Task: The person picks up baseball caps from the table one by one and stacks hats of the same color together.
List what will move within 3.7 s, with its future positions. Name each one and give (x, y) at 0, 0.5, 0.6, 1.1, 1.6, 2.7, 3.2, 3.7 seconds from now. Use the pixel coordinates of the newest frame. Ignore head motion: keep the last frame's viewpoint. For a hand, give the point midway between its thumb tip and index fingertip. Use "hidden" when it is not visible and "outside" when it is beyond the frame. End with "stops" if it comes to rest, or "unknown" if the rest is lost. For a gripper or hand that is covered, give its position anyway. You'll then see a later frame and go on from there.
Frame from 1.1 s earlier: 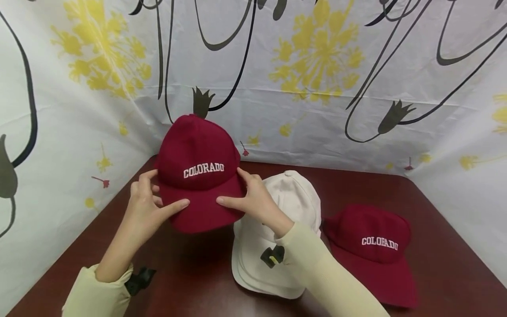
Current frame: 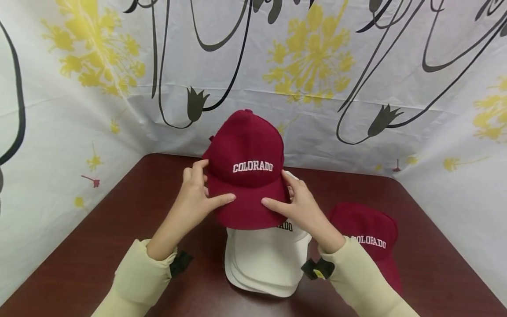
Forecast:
dark red Colorado baseball cap: (248, 170) (279, 173) (283, 174) (310, 179) (354, 193) (378, 226) (374, 236) (371, 239)
left hand: (225, 178) (256, 180) (260, 181) (288, 182) (330, 193) (354, 228) (352, 237) (351, 241)
right hand: (278, 184) (307, 188) (311, 189) (338, 195) (381, 210) (406, 246) (403, 256) (400, 260)

